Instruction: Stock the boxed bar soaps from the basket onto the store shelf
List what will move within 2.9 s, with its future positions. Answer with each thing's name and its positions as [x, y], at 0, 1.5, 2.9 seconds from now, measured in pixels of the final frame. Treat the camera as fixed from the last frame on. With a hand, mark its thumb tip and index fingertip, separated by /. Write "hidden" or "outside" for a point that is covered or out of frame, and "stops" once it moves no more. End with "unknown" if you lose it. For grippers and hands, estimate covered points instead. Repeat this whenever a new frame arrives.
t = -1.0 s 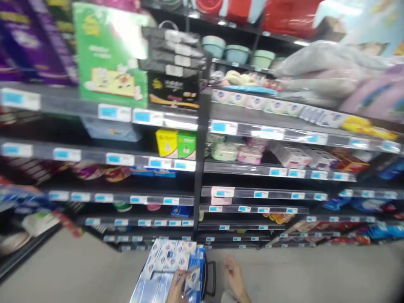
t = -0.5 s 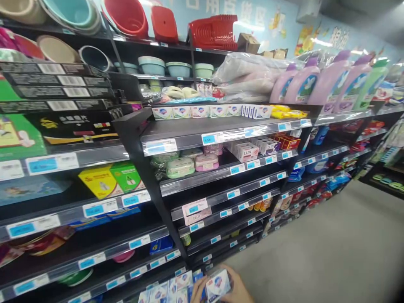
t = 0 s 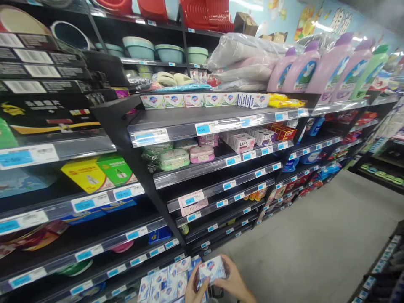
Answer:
white boxed bar soap: [211, 270] [207, 293] [190, 298]
left hand: [207, 276]/[202, 264] outside/[200, 286] outside/[191, 292]

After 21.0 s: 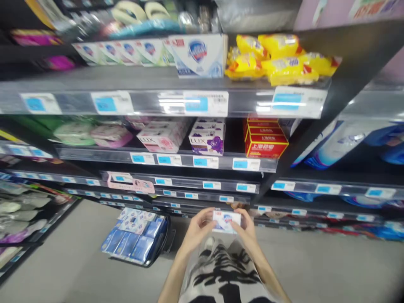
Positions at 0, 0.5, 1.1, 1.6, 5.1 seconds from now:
white boxed bar soap: [226, 221] [215, 219] outside [201, 53] hidden
left hand: [215, 223]/[214, 210] [205, 226]/[208, 211] [147, 24]/outside [183, 57]/[190, 40] outside
right hand: [231, 222]/[234, 213] [235, 216]/[228, 204] [234, 221]/[224, 221] [230, 224]/[224, 219] [148, 220]/[153, 214]

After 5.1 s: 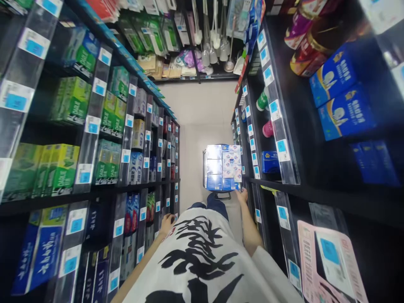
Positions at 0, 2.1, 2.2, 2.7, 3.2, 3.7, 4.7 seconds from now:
white boxed bar soap: hidden [224, 178] [217, 175] [204, 171] [198, 177] [192, 173] [201, 169]
right hand: [236, 191]/[241, 189] [222, 184]/[219, 184] [215, 180]/[211, 179] [190, 170]/[200, 167] [182, 173]/[192, 169] [179, 171]/[194, 167] [189, 169]/[203, 167]

